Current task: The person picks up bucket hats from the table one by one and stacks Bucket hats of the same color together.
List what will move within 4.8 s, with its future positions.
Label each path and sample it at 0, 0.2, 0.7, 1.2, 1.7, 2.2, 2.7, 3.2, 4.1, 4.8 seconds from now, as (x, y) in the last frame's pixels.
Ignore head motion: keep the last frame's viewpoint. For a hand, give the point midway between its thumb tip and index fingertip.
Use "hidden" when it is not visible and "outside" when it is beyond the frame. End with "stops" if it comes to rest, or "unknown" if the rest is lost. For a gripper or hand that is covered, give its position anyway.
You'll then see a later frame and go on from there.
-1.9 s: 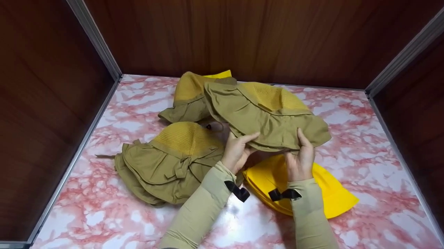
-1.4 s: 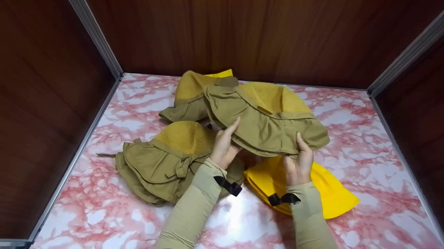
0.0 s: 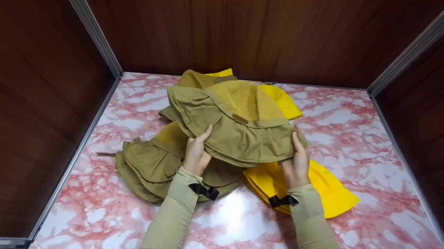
olive bucket hat with woven crown: (237, 123) (234, 125) (233, 131) (217, 136) (197, 141) (180, 147) (179, 149) (179, 150) (185, 157) (185, 157)
left hand: (215, 120) (204, 121) (175, 113) (164, 119) (138, 128) (122, 137) (126, 142) (118, 142) (190, 132) (189, 136)
right hand: (299, 125) (297, 126) (294, 128) (281, 130) (255, 145) (236, 152) (232, 156) (238, 152) (204, 148) unknown

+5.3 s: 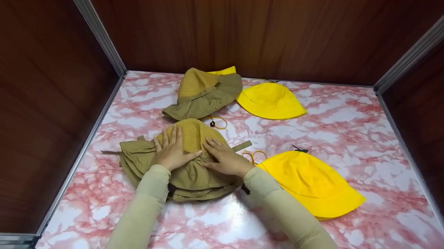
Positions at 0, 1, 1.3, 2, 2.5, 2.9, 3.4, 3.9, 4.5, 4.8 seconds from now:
olive bucket hat with woven crown: (204, 94) (204, 94) (202, 94) (205, 97) (206, 97) (213, 99) (223, 103) (226, 99) (241, 79) (237, 79)
right hand: (208, 150) (236, 99) (231, 98) (234, 103) (233, 102) (235, 108) (239, 110) (243, 100) (256, 88) (256, 90)

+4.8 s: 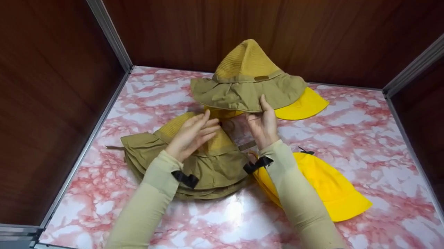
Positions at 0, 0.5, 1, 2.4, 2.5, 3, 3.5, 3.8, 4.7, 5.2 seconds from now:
olive bucket hat with woven crown: (248, 79) (237, 86) (231, 88) (230, 106) (230, 108) (230, 117) (221, 128) (213, 131) (193, 148) (194, 151)
left hand: (210, 111) (219, 92) (216, 98) (198, 106) (190, 103) (180, 103) (168, 114) (156, 116) (140, 135) (145, 139)
right hand: (264, 90) (259, 100) (255, 104) (282, 110) (283, 111) (285, 116) (279, 123) (271, 129) (249, 147) (245, 153)

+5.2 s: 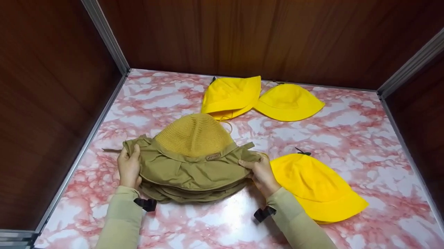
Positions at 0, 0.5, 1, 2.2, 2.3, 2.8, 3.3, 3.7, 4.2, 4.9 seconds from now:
left hand: (143, 141) (145, 143) (135, 138) (194, 134) stops
right hand: (243, 155) (243, 157) (249, 153) (212, 153) (213, 154) (215, 156) (225, 133) (245, 108) (249, 104) (244, 103)

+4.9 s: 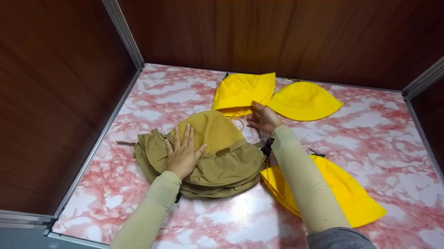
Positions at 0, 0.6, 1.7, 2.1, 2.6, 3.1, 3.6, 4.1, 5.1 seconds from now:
yellow bucket hat with sprout: (244, 93) (248, 100) (254, 106) (263, 102) (283, 85) (286, 88) (287, 95) (283, 106) (284, 123)
left hand: (203, 133) (202, 133) (203, 132) (203, 132) (225, 122) (229, 104) (241, 103) (243, 107) (241, 114)
right hand: (257, 101) (260, 106) (274, 111) (281, 104) (296, 97) (298, 104) (300, 120) (301, 130) (324, 123)

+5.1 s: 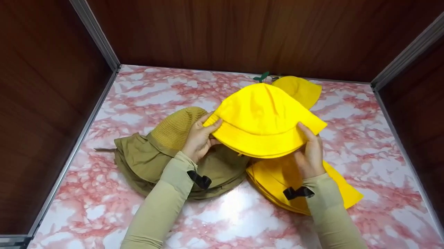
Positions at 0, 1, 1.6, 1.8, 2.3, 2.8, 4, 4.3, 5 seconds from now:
yellow bucket hat with sprout: (265, 120) (275, 125) (293, 140) (298, 146) (304, 163) (306, 174) stops
left hand: (224, 113) (236, 116) (249, 127) (255, 133) (266, 146) (269, 154) (277, 162) (285, 169) unknown
right hand: (302, 117) (314, 126) (333, 137) (341, 143) (347, 158) (346, 174) (312, 164) (300, 164) (294, 167)

